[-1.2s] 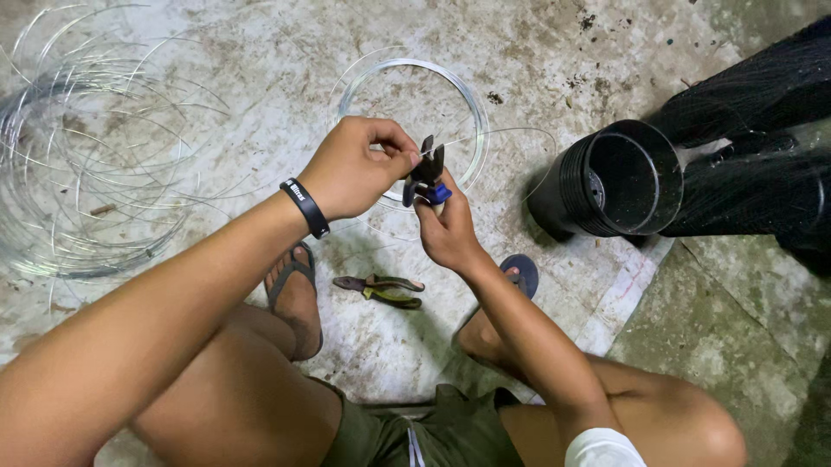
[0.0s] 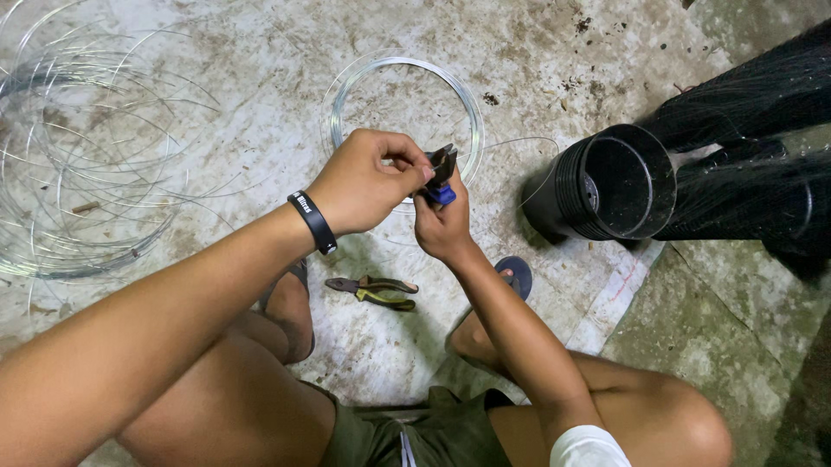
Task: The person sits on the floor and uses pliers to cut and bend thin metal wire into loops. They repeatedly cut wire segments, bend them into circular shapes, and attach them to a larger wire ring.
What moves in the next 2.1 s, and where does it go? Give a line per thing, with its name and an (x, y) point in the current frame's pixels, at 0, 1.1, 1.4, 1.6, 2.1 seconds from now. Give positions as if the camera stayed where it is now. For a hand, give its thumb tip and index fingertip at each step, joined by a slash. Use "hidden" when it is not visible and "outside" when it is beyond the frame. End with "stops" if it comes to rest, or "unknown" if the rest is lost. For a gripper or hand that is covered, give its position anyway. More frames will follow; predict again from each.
left hand: (428, 173)/(429, 174) (427, 164)/(425, 159) (421, 157)/(419, 154) (416, 146)/(413, 143) (403, 136)/(381, 157)
right hand: (416, 184)/(417, 160) (415, 168)/(416, 155) (417, 161)/(421, 161) (416, 165)/(423, 165) (403, 172)/(410, 169)

